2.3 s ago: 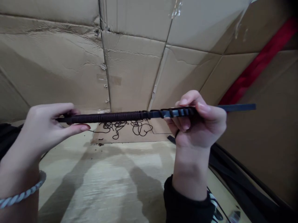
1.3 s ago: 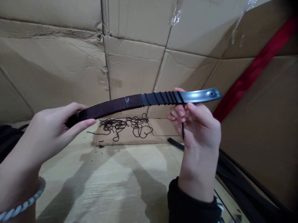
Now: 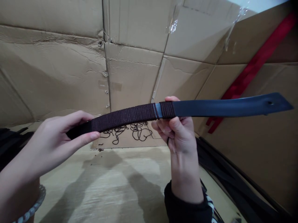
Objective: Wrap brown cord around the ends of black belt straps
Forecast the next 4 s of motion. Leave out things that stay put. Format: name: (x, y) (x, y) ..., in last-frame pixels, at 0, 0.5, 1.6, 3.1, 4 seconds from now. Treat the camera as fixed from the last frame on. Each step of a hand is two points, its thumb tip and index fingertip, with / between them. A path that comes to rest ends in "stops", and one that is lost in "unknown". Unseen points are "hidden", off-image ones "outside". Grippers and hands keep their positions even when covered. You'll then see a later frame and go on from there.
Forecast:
black belt strap: (149, 112) (151, 113) (150, 115) (127, 119) (133, 125)
brown cord: (133, 115) (133, 116) (128, 118) (124, 125) (126, 133)
left hand: (96, 131)/(95, 126) (96, 132)/(95, 127) (100, 130)/(99, 121) (126, 130)/(122, 111) (135, 126)/(141, 130)
right hand: (169, 115)/(165, 99) (165, 117)/(160, 100) (156, 121)/(161, 108) (130, 115)/(133, 119) (135, 119)/(138, 124)

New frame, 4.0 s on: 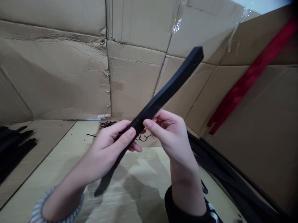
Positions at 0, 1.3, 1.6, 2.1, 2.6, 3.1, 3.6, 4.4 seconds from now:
black belt strap: (137, 125) (133, 132) (132, 131) (133, 133) (134, 135) (131, 134) stops
brown cord: (130, 134) (126, 149) (125, 147) (125, 147) (123, 155) (122, 152) (120, 154) (123, 154)
left hand: (140, 127)/(146, 130) (133, 120)/(139, 137) (132, 121)/(136, 136) (133, 122)/(135, 142) (133, 120)/(144, 148) (129, 117)/(135, 138) (132, 122)/(141, 138) (131, 118)/(138, 140)
right hand: (140, 120)/(143, 124) (135, 123)/(137, 124) (137, 125)/(140, 134) (136, 128)/(139, 129) (134, 130)/(138, 127) (134, 132)/(131, 129) (135, 136)/(126, 125) (136, 128)/(131, 129)

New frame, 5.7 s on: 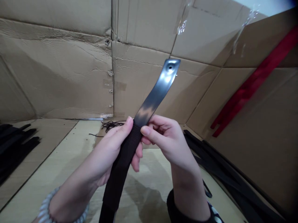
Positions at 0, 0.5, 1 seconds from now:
black belt strap: (133, 136) (141, 132) (140, 130)
brown cord: (123, 161) (139, 138) (143, 134)
left hand: (135, 115)/(145, 144) (143, 121)/(146, 141) (136, 120)/(149, 141)
right hand: (137, 127)/(140, 132) (138, 135)/(149, 133) (133, 140)/(148, 134)

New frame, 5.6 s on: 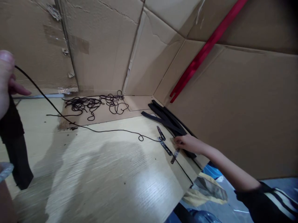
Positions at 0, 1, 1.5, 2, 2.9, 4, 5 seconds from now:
black belt strap: hidden hidden hidden (83, 92) (92, 99) (107, 113) (102, 114)
brown cord: hidden hidden hidden (120, 156) (114, 138) (123, 145) (120, 146)
thread snips with silver blades: (166, 147) (173, 145) (170, 133) (127, 101) (155, 87) (128, 122) (124, 122)
right hand: (177, 144)/(175, 146) (178, 142)/(174, 144) (173, 133)/(168, 138) (116, 97)/(103, 127) (147, 85)/(138, 80) (121, 116)/(127, 119) (117, 119)/(126, 123)

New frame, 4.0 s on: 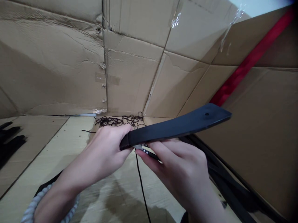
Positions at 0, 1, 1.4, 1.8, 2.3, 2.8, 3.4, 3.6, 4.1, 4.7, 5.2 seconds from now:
black belt strap: (128, 140) (124, 141) (125, 145) (124, 147) (125, 140) (121, 137) (126, 140) (126, 140) (119, 134) (126, 141) (108, 129)
brown cord: (141, 178) (138, 179) (141, 182) (143, 183) (142, 178) (139, 178) (142, 178) (142, 178) (138, 175) (141, 178) (131, 175)
thread snips with silver blades: (147, 152) (143, 152) (150, 157) (150, 159) (148, 152) (147, 150) (146, 151) (146, 151) (150, 150) (146, 151) (159, 143)
left hand: (131, 142)/(131, 144) (134, 144)/(130, 148) (135, 151)/(130, 154) (136, 154)/(129, 156) (133, 143)/(126, 147) (132, 144)/(125, 147) (134, 144)/(130, 148) (132, 144)/(130, 148) (132, 140)/(124, 144) (131, 145)/(129, 149) (127, 134)/(116, 139)
right hand: (141, 146)/(146, 150) (137, 149)/(145, 154) (141, 156)/(146, 153) (141, 153)/(150, 158) (146, 150)/(159, 164) (139, 151)/(146, 152) (139, 149)/(150, 159) (139, 149)/(152, 162) (143, 148)/(151, 150) (140, 150)/(146, 154) (152, 145)/(161, 155)

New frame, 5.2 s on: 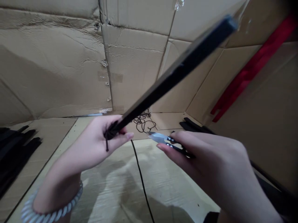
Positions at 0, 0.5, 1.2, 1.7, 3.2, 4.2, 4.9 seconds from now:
black belt strap: (114, 129) (110, 141) (106, 151) (111, 150) (131, 135) (151, 149) (158, 151)
brown cord: (142, 177) (142, 162) (152, 184) (151, 181) (145, 184) (156, 191) (164, 197)
thread snips with silver blades: (169, 142) (141, 182) (159, 187) stops
flat metal tucking tool: hidden (244, 209) (244, 209) (226, 204) hidden hidden hidden
left hand: (134, 133)/(123, 138) (133, 132)/(129, 136) (132, 143)/(131, 144) (133, 137)/(132, 138) (141, 137)/(139, 130) (160, 129)/(164, 140) (167, 133)/(175, 146)
right hand: (162, 144)/(174, 154) (140, 175)/(151, 180) unknown

